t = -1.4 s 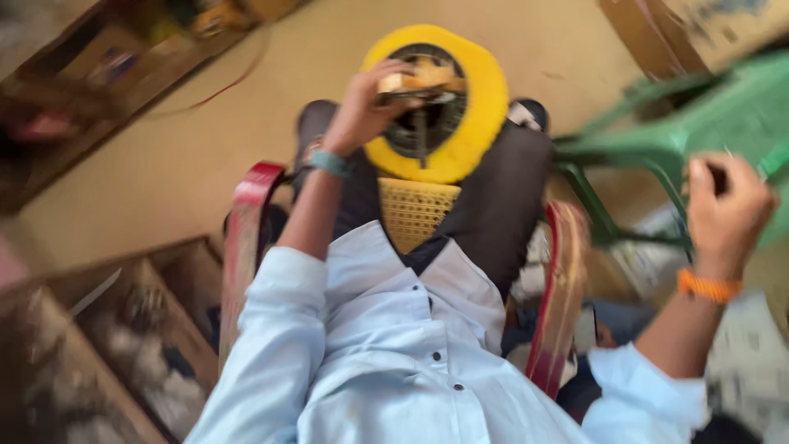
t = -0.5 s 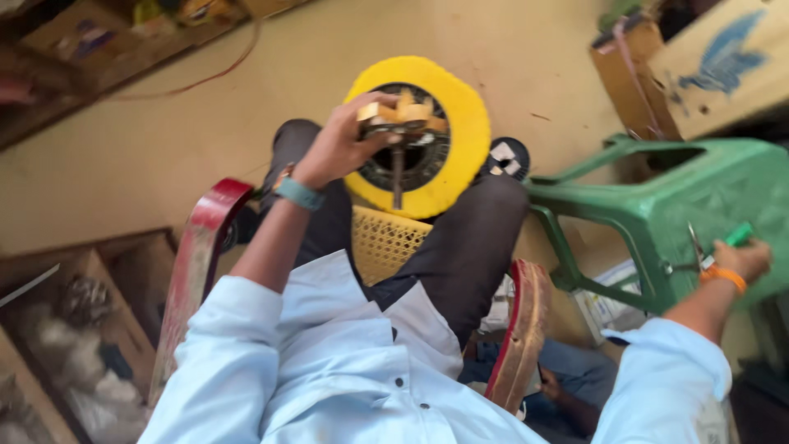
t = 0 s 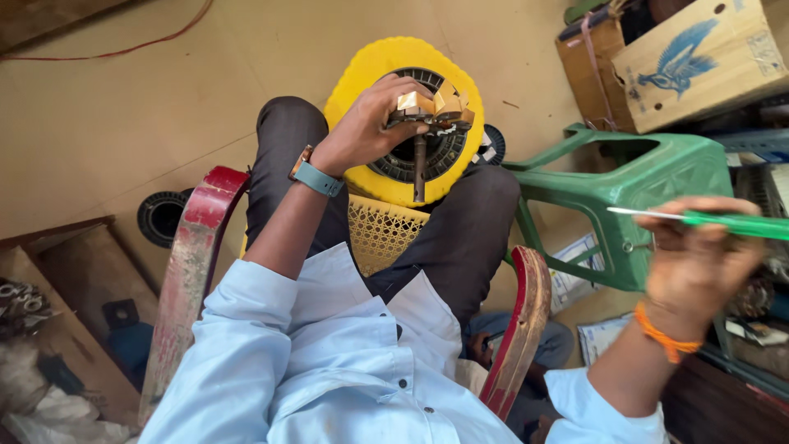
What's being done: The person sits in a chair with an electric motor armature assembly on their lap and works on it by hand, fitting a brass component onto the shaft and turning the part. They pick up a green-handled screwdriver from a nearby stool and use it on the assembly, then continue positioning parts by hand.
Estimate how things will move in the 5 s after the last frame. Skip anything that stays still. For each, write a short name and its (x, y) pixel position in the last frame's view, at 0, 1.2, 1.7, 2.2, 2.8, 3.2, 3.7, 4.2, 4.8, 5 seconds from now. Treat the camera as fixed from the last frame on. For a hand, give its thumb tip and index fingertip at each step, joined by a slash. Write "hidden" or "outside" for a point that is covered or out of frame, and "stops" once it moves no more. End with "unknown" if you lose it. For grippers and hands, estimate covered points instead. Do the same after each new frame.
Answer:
motor armature with shaft and paper strips: (428, 116) (447, 117) (445, 114) (443, 114) (439, 115) (437, 112) (434, 113) (438, 110) (429, 120) (422, 118)
green-handled screwdriver: (709, 221) (487, 132) (485, 140) (514, 148) (497, 162) (496, 139) (490, 153) (477, 160) (670, 254) (666, 248)
left hand: (426, 133)/(429, 106) (444, 133)/(447, 104) (442, 133)/(446, 107) (439, 132)/(443, 106) (434, 132)/(439, 106) (433, 132)/(435, 107) (430, 131)/(432, 107) (433, 130)/(437, 106) (422, 135)/(437, 90) (410, 129)/(421, 57)
right hand: (696, 231)/(690, 217) (489, 137)/(495, 119) (490, 150)/(494, 130) (508, 149)/(511, 140) (489, 162)/(497, 152) (490, 148)/(489, 132) (475, 151)/(476, 139) (477, 152)/(482, 138) (666, 243)/(668, 244) (669, 237)/(672, 243)

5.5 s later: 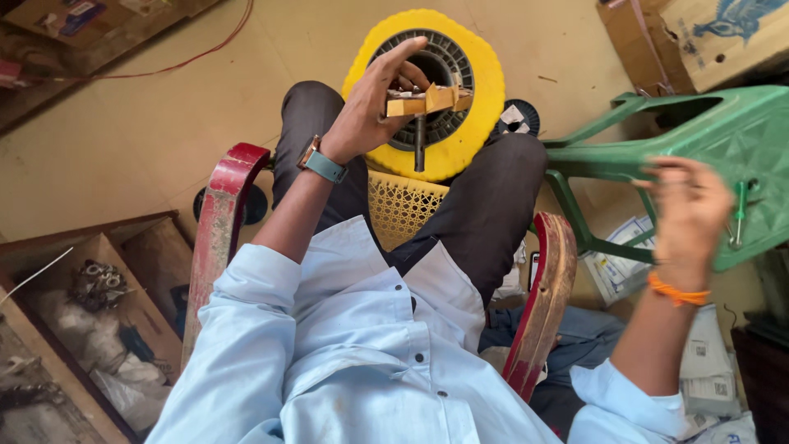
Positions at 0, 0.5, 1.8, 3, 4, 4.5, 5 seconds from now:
motor armature with shaft and paper strips: (427, 104) (413, 85) (415, 96) (416, 108) (423, 114) (422, 115) (412, 112)
left hand: (423, 111)/(420, 38) (404, 94)/(405, 40) (403, 112)/(420, 76) (422, 133)/(418, 81) (435, 136)/(441, 91) (420, 132)/(430, 107) (400, 137)/(376, 75)
right hand: (669, 174)/(662, 167) (416, 125)/(425, 118) (433, 138)/(424, 115) (432, 151)/(425, 129) (427, 158)/(423, 141) (427, 159)/(421, 137) (434, 159)/(427, 136)

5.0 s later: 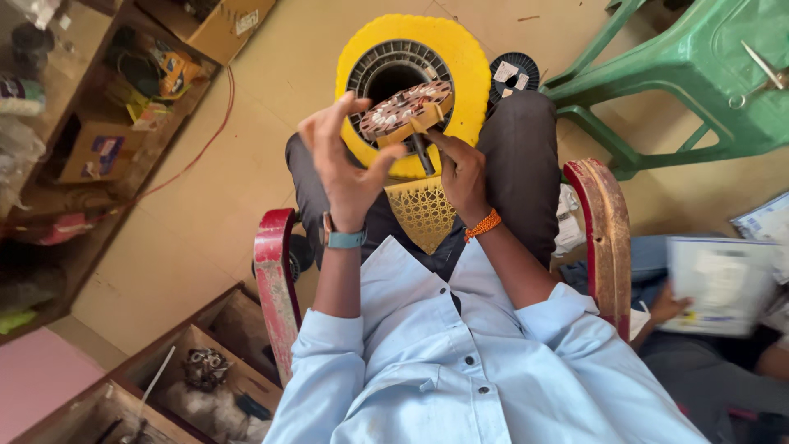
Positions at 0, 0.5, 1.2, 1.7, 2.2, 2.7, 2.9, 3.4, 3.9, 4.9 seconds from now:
motor armature with shaft and paper strips: (407, 113) (426, 100) (417, 93) (423, 92) (422, 90) (418, 94) (421, 93) (415, 78) (405, 84) (442, 98)
left hand: (403, 145)/(357, 101) (417, 151)/(365, 109) (413, 115)/(359, 53) (418, 107)/(378, 55) (419, 104)/(380, 53) (414, 120)/(370, 81) (451, 132)/(389, 107) (452, 93)/(404, 86) (421, 109)/(395, 81) (443, 107)/(425, 71)
right hand: (445, 148)/(430, 130) (460, 143)/(444, 121) (445, 164)/(418, 151) (472, 104)/(474, 105) (460, 78)/(465, 80) (458, 65)/(465, 63) (448, 66)/(463, 66) (450, 61)/(466, 63) (486, 93)/(495, 89) (523, 130)/(522, 123)

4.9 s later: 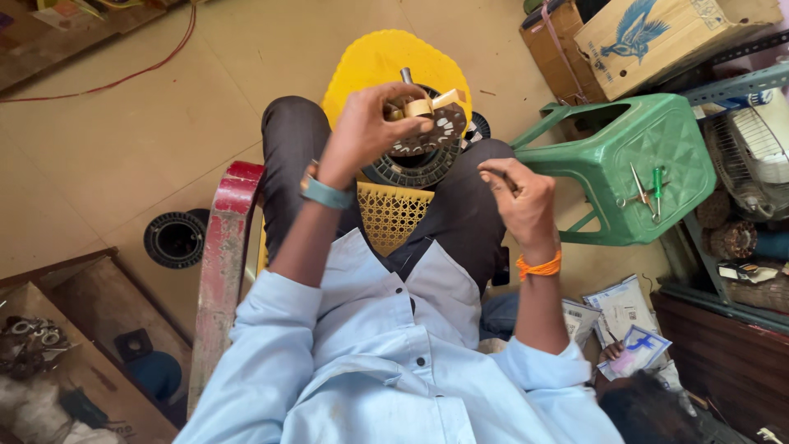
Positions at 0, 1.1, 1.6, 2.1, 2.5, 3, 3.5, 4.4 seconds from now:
left hand: (429, 128)/(421, 93) (432, 128)/(425, 110) (427, 141)/(426, 109) (407, 121)/(417, 89) (385, 83)/(417, 98) (396, 70)/(410, 97) (428, 126)/(415, 104) (429, 128)/(425, 111)
right hand: (486, 172)/(486, 165) (426, 76)/(427, 72) (436, 76)/(438, 71) (445, 80)/(445, 74) (450, 158)/(449, 157) (464, 194)/(458, 193) (514, 173)/(509, 169) (415, 39)/(418, 32)

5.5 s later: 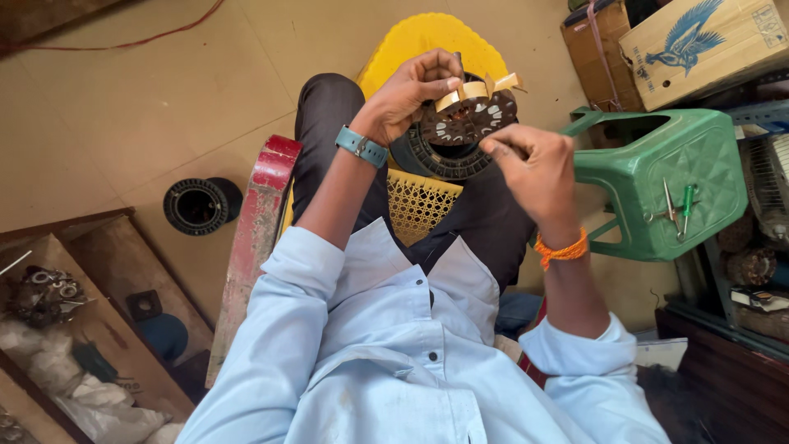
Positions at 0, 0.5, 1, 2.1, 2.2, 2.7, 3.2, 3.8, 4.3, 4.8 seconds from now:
left hand: (456, 83)/(456, 77) (440, 70)/(448, 75) (457, 112)/(446, 85) (452, 76)/(441, 47) (452, 78)/(441, 42) (442, 84)/(448, 70) (450, 106)/(449, 72) (457, 112)/(444, 94) (466, 122)/(456, 98) (445, 85)/(437, 71)
right hand: (486, 139)/(490, 139) (484, 175)/(480, 175) (545, 144)/(544, 141) (459, 24)/(462, 13) (465, 31)/(469, 21) (478, 141)/(481, 136) (483, 169)/(481, 164) (495, 55)/(495, 44) (455, 53)/(456, 41) (472, 46)/(475, 40)

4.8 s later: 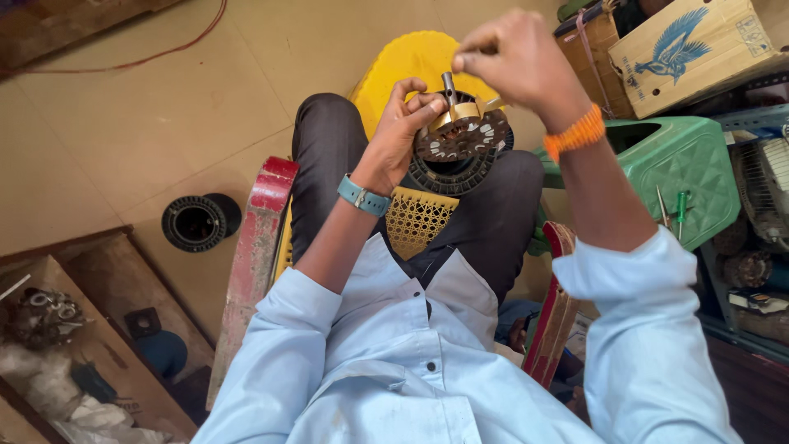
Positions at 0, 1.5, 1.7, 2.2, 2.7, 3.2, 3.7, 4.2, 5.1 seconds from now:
motor armature with shaft and paper strips: (461, 130) (454, 119) (455, 119) (461, 128) (459, 128) (456, 120) (443, 117) (444, 118) (458, 129)
left hand: (438, 100)/(430, 87) (452, 122)/(441, 101) (454, 122)/(444, 101) (452, 120)/(436, 97) (444, 102)/(442, 87) (440, 93)/(439, 87) (417, 86)/(423, 81) (441, 124)/(432, 103) (441, 126)/(437, 87)
right hand: (464, 63)/(466, 57) (518, 114)/(514, 105) (478, 61)/(476, 52) (450, 71)/(450, 60) (474, 106)/(480, 99) (460, 167)/(457, 164) (460, 184)/(459, 181) (515, 148)/(515, 143) (435, 76)/(435, 65)

